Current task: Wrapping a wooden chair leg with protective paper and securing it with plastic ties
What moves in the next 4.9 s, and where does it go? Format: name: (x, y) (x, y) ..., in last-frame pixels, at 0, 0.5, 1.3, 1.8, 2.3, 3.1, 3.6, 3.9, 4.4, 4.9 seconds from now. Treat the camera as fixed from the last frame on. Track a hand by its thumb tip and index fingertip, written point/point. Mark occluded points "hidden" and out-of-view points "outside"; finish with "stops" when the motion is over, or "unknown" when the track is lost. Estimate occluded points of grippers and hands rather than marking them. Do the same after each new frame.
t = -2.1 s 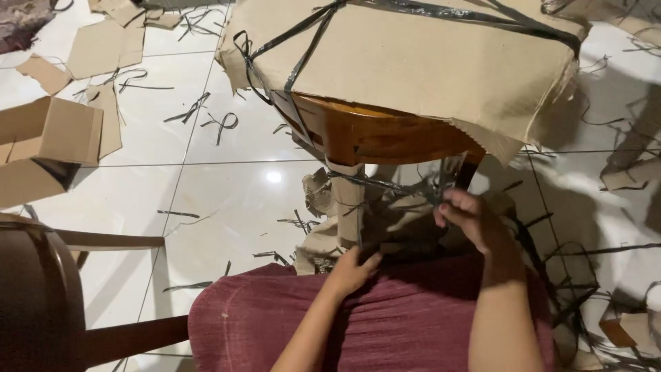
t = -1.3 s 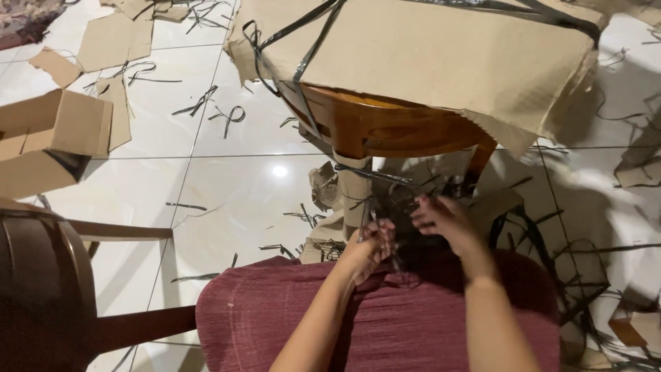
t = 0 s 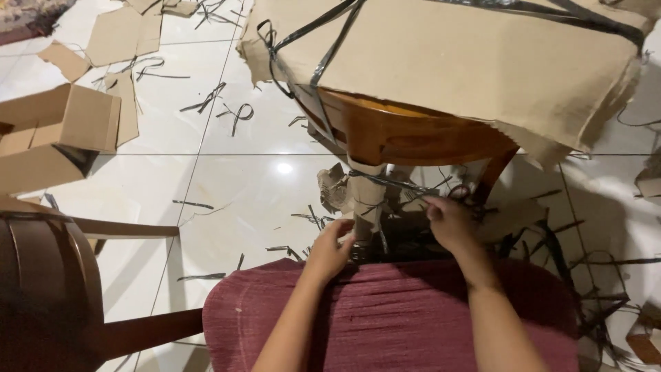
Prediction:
black plastic tie: (380, 234) (382, 227) (385, 227) (380, 230) (373, 231) (366, 237) (371, 236) (371, 241) stops
left hand: (354, 238)/(352, 222) (353, 205)/(358, 204) (348, 199)/(351, 200) (360, 224)/(360, 224) (371, 226)/(369, 222) (365, 229)/(366, 223) (370, 233)/(370, 229) (371, 233)/(373, 230) (365, 236)/(369, 232) (368, 239)/(368, 234)
right hand: (430, 204)/(424, 198) (386, 195)/(383, 194) (389, 209)/(385, 206) (393, 214)/(390, 215) (364, 243)/(368, 243) (361, 244)/(364, 244) (375, 230)/(380, 223) (372, 233)/(373, 228) (369, 234)/(371, 227) (371, 225)/(369, 227)

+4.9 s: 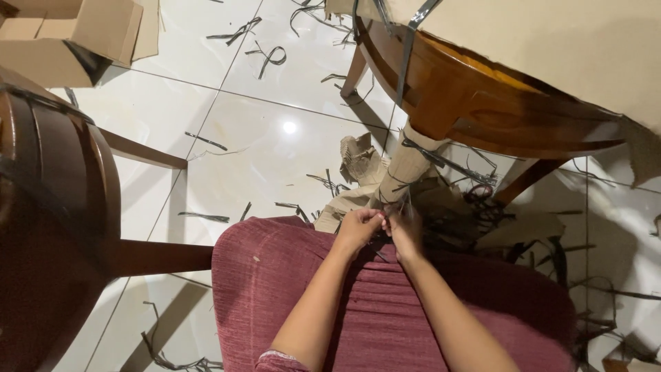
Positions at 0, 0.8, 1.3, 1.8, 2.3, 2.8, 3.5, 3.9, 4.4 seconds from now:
black plastic tie: (383, 221) (378, 221) (371, 204) (365, 205) (371, 205) (381, 197) (372, 206) (376, 203) (367, 207)
left hand: (382, 217)/(382, 213) (381, 215)/(381, 215) (370, 214)/(371, 211) (358, 194)/(364, 207) (350, 176)/(355, 180) (367, 155)/(373, 163) (376, 197)/(380, 192) (381, 199)/(381, 192) (386, 202)/(386, 196)
right hand: (389, 204)/(386, 206) (380, 209)/(387, 207) (371, 205)/(372, 201) (361, 218)/(363, 221) (372, 221)/(376, 230) (390, 222)/(394, 229) (366, 223)/(363, 231) (353, 228)/(354, 231) (349, 227)/(353, 226)

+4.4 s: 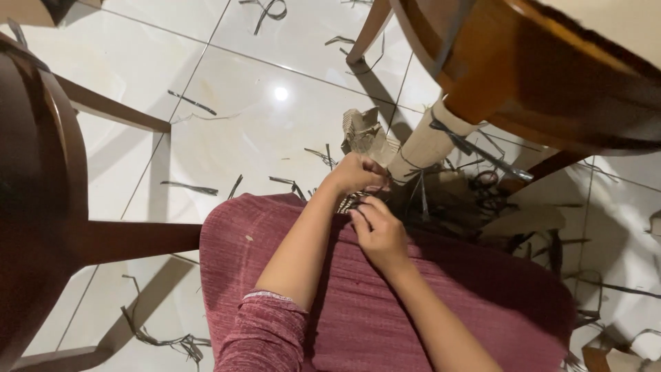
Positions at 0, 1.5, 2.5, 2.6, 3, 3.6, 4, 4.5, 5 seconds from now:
black plastic tie: (372, 190) (387, 181) (385, 186) (385, 186) (389, 186) (396, 179) (387, 192) (387, 189) (386, 183)
left hand: (392, 186)/(392, 179) (388, 193)/(391, 184) (383, 189)/(388, 178) (386, 187)/(389, 178) (387, 185)/(394, 178) (383, 184)/(385, 174) (383, 186)/(387, 178) (382, 174)/(382, 169) (383, 163)/(385, 158)
right hand: (353, 212)/(356, 210) (391, 191)/(395, 186) (395, 187)/(389, 183) (395, 187)/(390, 184) (391, 184)/(387, 184) (397, 193)/(401, 188) (383, 200)/(391, 199) (386, 204)/(387, 202) (385, 206)/(386, 204)

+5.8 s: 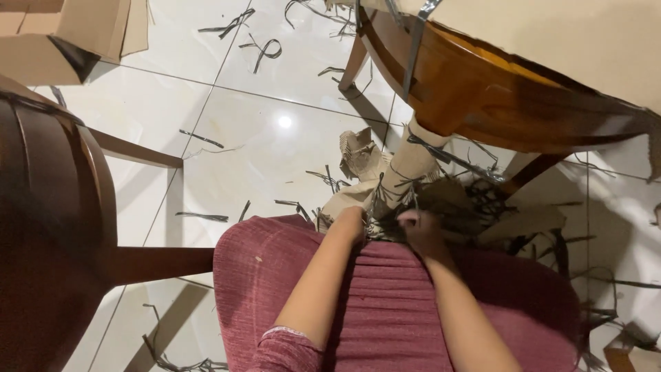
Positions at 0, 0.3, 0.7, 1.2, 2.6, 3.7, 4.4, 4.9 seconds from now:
black plastic tie: (384, 231) (411, 232) (416, 219) (401, 239) (377, 230) (399, 193) (384, 201) (387, 215)
left hand: (361, 240)/(367, 225) (363, 230)/(361, 223) (410, 241)/(410, 219) (400, 256)/(396, 253) (382, 262)/(388, 254) (366, 170)/(363, 163) (331, 188)/(335, 180) (373, 207)/(376, 211)
right hand: (403, 220)/(398, 218) (433, 209)/(432, 201) (441, 210)/(438, 207) (458, 196)/(458, 192) (396, 211)/(397, 225) (427, 170)/(422, 168) (393, 190)/(394, 199) (402, 207)/(395, 206)

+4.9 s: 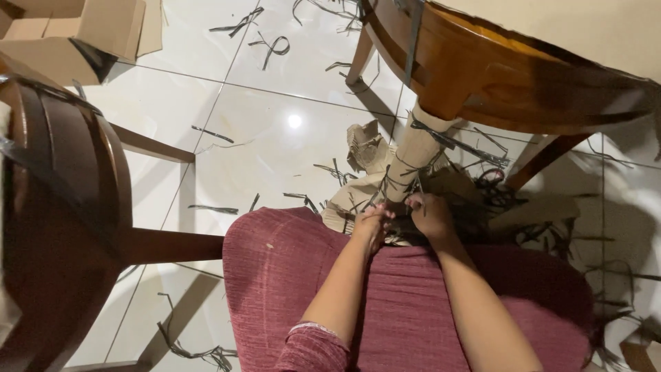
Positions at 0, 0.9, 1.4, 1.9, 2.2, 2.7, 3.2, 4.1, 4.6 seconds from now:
black plastic tie: (399, 210) (391, 213) (395, 210) (395, 213) (392, 213) (391, 211) (394, 215) (399, 200) (400, 196)
left hand: (385, 202)/(388, 206) (395, 197)/(391, 198) (394, 210)/(391, 204) (392, 208)/(393, 204) (388, 211)/(390, 205) (390, 212)/(390, 207) (390, 213)/(392, 209) (368, 196)/(359, 199) (373, 191)/(376, 184)
right hand: (413, 202)/(407, 201) (392, 217)/(387, 219) (389, 207)/(393, 198) (396, 209)/(395, 208) (395, 213)/(394, 209) (390, 202)/(395, 197) (397, 200)/(409, 198) (407, 201)/(416, 205) (413, 195)/(423, 202)

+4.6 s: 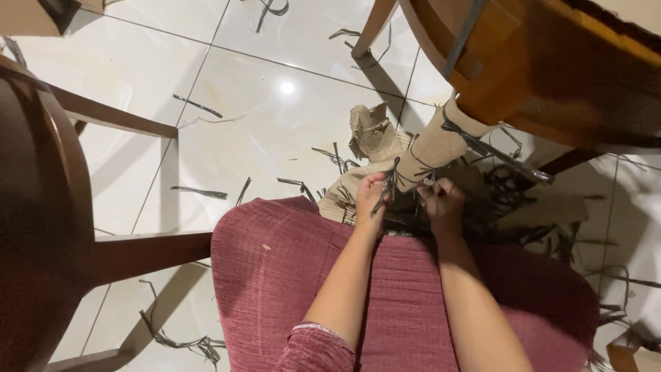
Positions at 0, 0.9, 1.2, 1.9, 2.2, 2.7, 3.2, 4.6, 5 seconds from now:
black plastic tie: (407, 190) (408, 195) (410, 199) (404, 196) (398, 197) stops
left hand: (379, 183)/(382, 176) (393, 194)/(395, 197) (399, 196)/(401, 194) (399, 202)/(402, 201) (386, 199)/(391, 194) (394, 194)/(395, 196) (395, 193)/(393, 192) (390, 193)/(390, 204) (389, 192)/(393, 193)
right hand: (421, 189)/(431, 198) (408, 201)/(411, 191) (413, 206)/(409, 200) (410, 195)/(416, 189) (396, 199)/(402, 193) stops

